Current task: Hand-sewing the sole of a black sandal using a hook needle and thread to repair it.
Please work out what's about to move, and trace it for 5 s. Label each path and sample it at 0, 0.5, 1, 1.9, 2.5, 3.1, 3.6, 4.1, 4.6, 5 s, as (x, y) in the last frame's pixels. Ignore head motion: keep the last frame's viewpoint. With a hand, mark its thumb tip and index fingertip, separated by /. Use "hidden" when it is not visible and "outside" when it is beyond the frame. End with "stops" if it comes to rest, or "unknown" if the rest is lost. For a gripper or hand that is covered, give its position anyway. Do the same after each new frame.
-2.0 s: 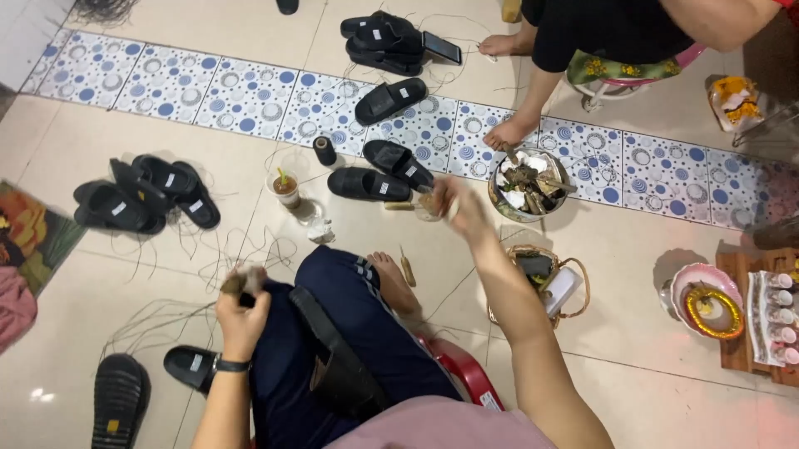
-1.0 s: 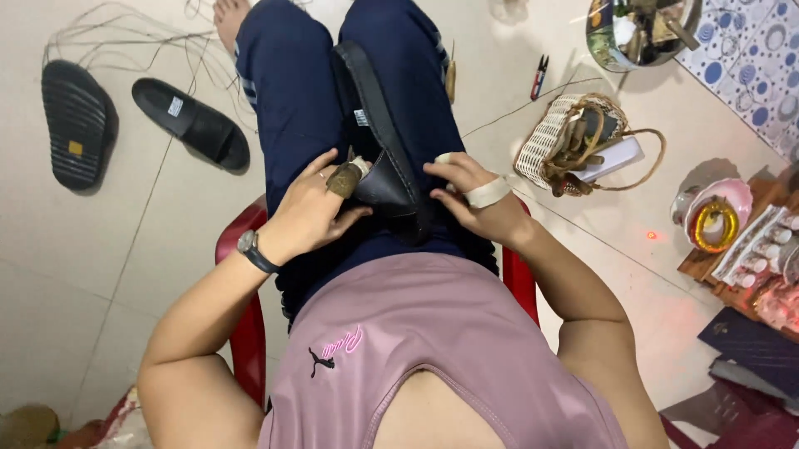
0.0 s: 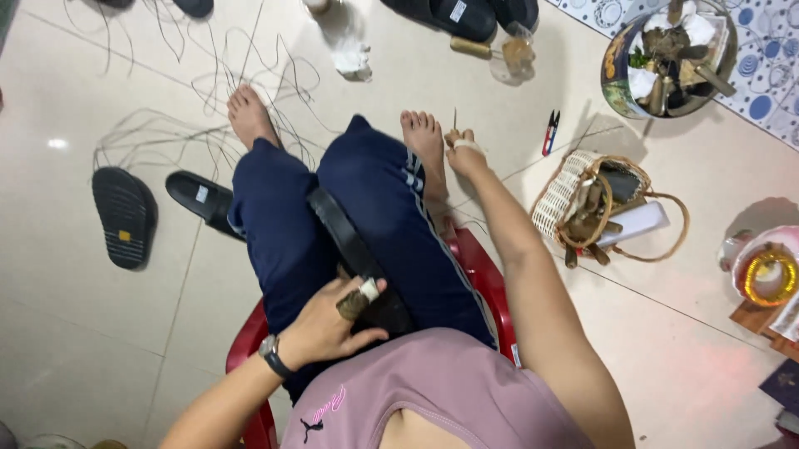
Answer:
black slide sandal: (362, 264) (360, 270) (354, 302) (342, 310) (340, 312) (342, 288) (343, 281) (347, 276) (357, 273) (370, 269)
wooden-handled hook needle: (454, 135) (470, 153) (455, 252) (389, 322) (450, 293) (415, 318) (410, 318) (394, 320) hidden hidden
thin dark sewing thread: (472, 216) (472, 216) (472, 216) (472, 216) (472, 216) (472, 216) (472, 216) (472, 216) (469, 210) (490, 200)
left hand: (383, 335)/(385, 281) (379, 338)/(383, 275) (370, 340)/(374, 278) (289, 238)/(308, 253) (298, 331)/(266, 297) (383, 350)/(345, 310) (390, 357)/(352, 304) (377, 366)/(357, 306) (348, 307)/(350, 299) (373, 309)/(370, 313)
right hand: (448, 151)/(446, 138) (469, 151)/(462, 150) (438, 256)/(427, 244) (377, 324)/(357, 315) (447, 299)/(432, 280) (412, 323)/(380, 323) (422, 321)/(385, 319) (400, 328)/(381, 322) (405, 321)/(386, 307) (399, 329)/(377, 315)

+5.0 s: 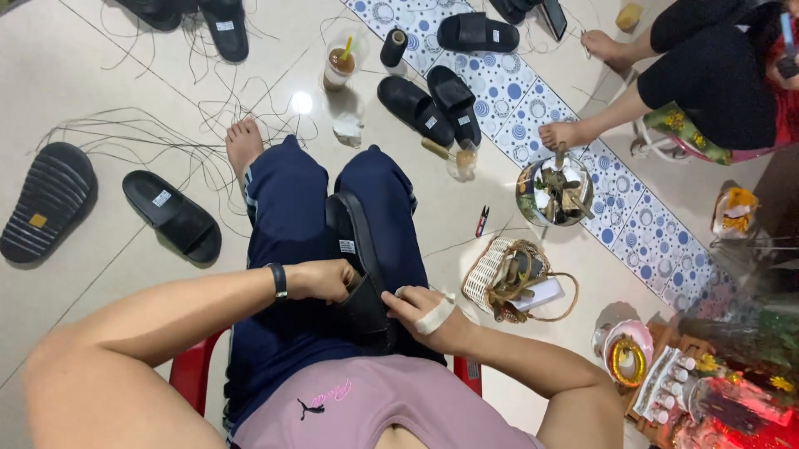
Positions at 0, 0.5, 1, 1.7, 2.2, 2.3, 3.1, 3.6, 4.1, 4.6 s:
wooden-handled hook needle: hidden hidden hidden (473, 284) (479, 272) (502, 264) (476, 282) (455, 298) (466, 270) (407, 316)
thin dark sewing thread: (449, 246) (447, 264) (443, 284) (445, 277) (437, 270) (438, 270) (457, 279) (445, 272) (432, 265) (392, 303)
left hand: (355, 307)/(353, 309) (307, 260)/(314, 248) (281, 276)/(296, 269) (226, 259)/(218, 261) (228, 272)/(223, 278) (228, 273)/(225, 275) (243, 267)/(256, 251) (360, 319)/(354, 285) stops
right hand: (390, 311)/(377, 291) (401, 369)/(385, 362) (464, 319)/(449, 317) (468, 283)/(467, 269) (478, 273)/(481, 282) (498, 258)/(499, 253) unknown

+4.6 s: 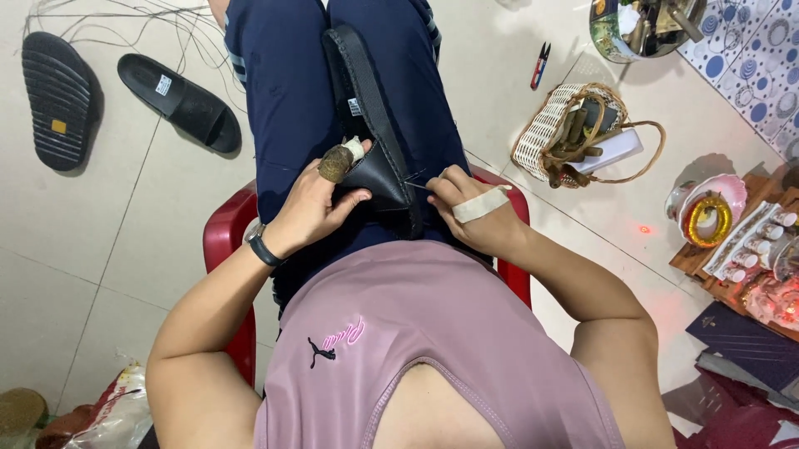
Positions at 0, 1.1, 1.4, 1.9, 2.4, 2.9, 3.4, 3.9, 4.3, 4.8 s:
black slide sandal: (372, 132) (370, 133) (367, 132) (375, 127) (375, 127) (375, 127) (375, 127) (383, 147) (380, 142) (369, 122)
wooden-handled hook needle: (437, 190) (479, 187) (440, 178) (428, 188) (426, 173) (451, 192) (455, 184) (580, 186) (527, 185) (460, 185)
thin dark sewing thread: (419, 177) (282, 171) (286, 168) (537, 152) hidden hidden hidden hidden hidden (417, 185)
left hand: (375, 195)/(366, 155) (395, 204)/(387, 171) (401, 197)/(390, 178) (413, 188)/(405, 175) (405, 189)/(407, 165) (409, 193)/(407, 184) (418, 205)/(413, 203) (404, 191)/(377, 121) (390, 190)/(383, 130) (304, 179)/(293, 186)
right hand: (432, 198)/(429, 189) (463, 191)/(455, 173) (410, 193)/(409, 153) (420, 188)/(405, 159) (416, 181)/(406, 157) (425, 200)/(425, 201) (426, 190)/(422, 188) (563, 174)/(558, 169) (754, 169)/(772, 159) (431, 189)/(425, 181)

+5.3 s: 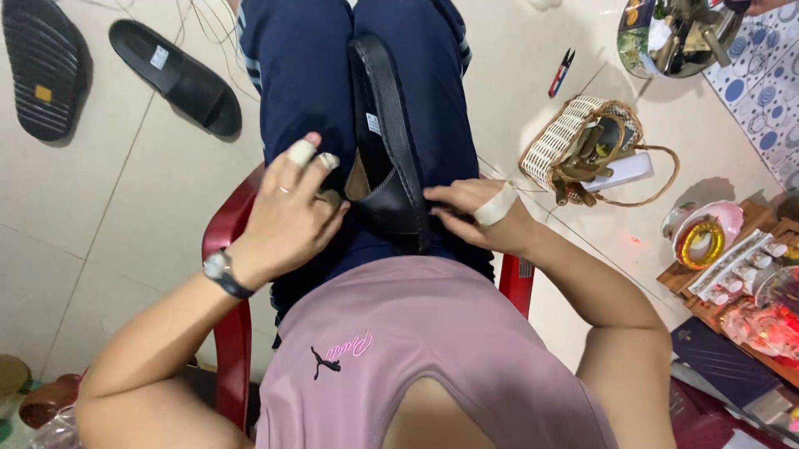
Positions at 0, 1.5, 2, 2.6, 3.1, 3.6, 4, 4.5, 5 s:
wooden-handled hook needle: (459, 213) (458, 197) hidden hidden hidden hidden hidden (515, 194) (447, 197)
thin dark sewing thread: (497, 172) (494, 169) (494, 169) (523, 175) (515, 177) (520, 174) (504, 174) (493, 168) hidden
left hand: (351, 205)/(332, 204) (417, 229)/(404, 168) (418, 218)/(399, 176) (359, 191)/(371, 187) (393, 203)/(381, 206) (338, 158)/(340, 155) (303, 179)/(299, 170) (338, 180)/(320, 173) (289, 84)/(296, 117)
right hand: (434, 212)/(425, 187) (469, 215)/(423, 189) (445, 213)/(413, 193) (434, 213)/(425, 206) (434, 213)/(418, 192) (439, 255)/(432, 251) (658, 256)/(665, 254) (517, 181)/(494, 147) (436, 200)/(406, 177)

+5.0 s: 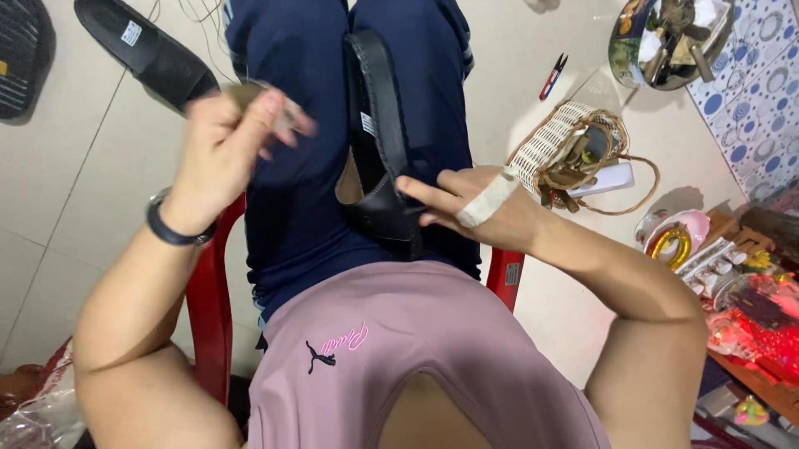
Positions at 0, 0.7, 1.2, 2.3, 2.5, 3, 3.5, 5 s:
wooden-handled hook needle: (439, 210) (452, 200) hidden (461, 219) (528, 250) (484, 236) (442, 222) hidden
thin dark sewing thread: hidden hidden (484, 178) (480, 178) (474, 174) (308, 172) (477, 99) (508, 127)
left hand: (283, 87)/(288, 121) (418, 227)/(399, 175) (348, 209)/(339, 200) (315, 170)/(334, 173) (321, 178)/(335, 183) (164, 141)/(159, 84) (363, 191)/(375, 207) (378, 190)/(387, 179)
right hand: (428, 211)/(399, 187) (459, 213)/(419, 193) (433, 210)/(420, 194) (441, 223)/(434, 217) (482, 260)/(481, 260) outside (449, 190)/(404, 185) (430, 211)/(417, 196)

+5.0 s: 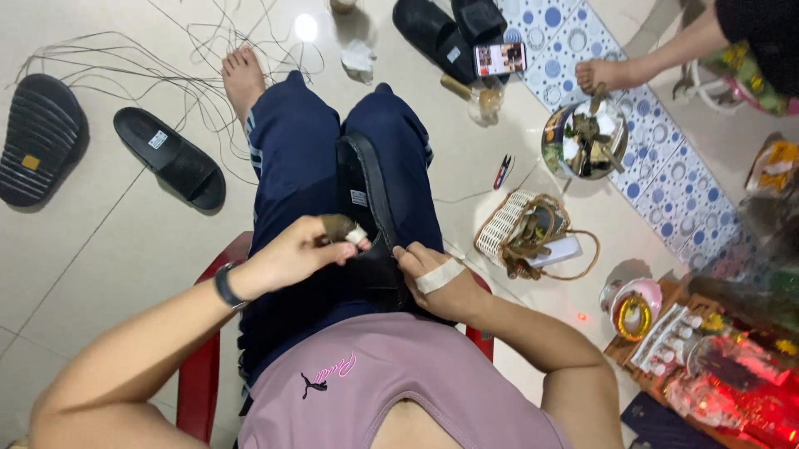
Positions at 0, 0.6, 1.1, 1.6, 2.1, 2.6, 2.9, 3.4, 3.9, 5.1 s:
wooden-handled hook needle: hidden (488, 256) (461, 283) (433, 271) (436, 268) (438, 266) (415, 267) (422, 247) hidden (492, 263)
thin dark sewing thread: (459, 200) (451, 198) (455, 190) (458, 193) (292, 225) (452, 220) (454, 200) (443, 188) (443, 188) (471, 213)
left hand: (362, 247)/(369, 239) (351, 243)/(352, 245) (309, 253)/(308, 259) (313, 249)/(310, 255) (212, 227)/(215, 211) (330, 260)/(303, 262) (332, 205)/(342, 231) (386, 286)/(367, 236) (399, 276)/(377, 230) (346, 239)/(350, 243)
right hand: (405, 268)/(394, 256) (475, 266)/(443, 246) (458, 285)/(430, 260) (425, 267)/(406, 259) (578, 261)/(572, 261) (415, 276)/(402, 236) (407, 256)/(385, 248) (424, 261)/(396, 250) (409, 266)/(388, 249) (490, 258)/(446, 237)

